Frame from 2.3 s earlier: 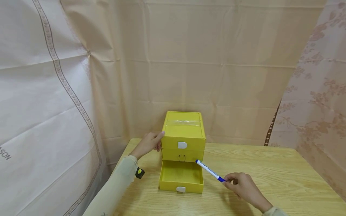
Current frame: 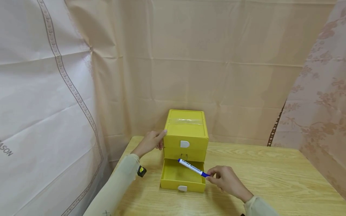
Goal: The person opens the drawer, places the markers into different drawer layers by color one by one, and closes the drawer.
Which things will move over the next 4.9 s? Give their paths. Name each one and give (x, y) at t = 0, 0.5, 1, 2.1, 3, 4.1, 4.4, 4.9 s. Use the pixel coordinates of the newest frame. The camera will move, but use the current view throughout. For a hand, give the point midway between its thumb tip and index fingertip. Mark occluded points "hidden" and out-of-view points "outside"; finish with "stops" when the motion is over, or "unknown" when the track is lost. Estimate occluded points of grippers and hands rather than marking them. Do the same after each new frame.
white marker with blue cap: (194, 169) (190, 169) (187, 170) (187, 178) (194, 165) stops
right hand: (206, 178) (204, 178) (201, 178) (197, 177) (199, 180) (195, 190) (193, 192) (190, 196)

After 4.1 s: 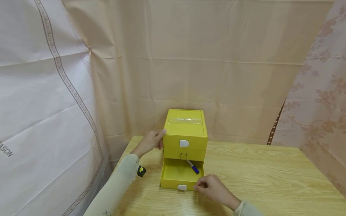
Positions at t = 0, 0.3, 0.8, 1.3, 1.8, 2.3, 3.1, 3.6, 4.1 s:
yellow drawer with white handle: (182, 178) (182, 178) (182, 178) (182, 178) (183, 178) (182, 177) (183, 176) (183, 172) (183, 169)
right hand: (195, 189) (192, 192) (189, 195) (189, 194) (185, 190) (185, 189) (184, 187) (185, 181) (185, 176)

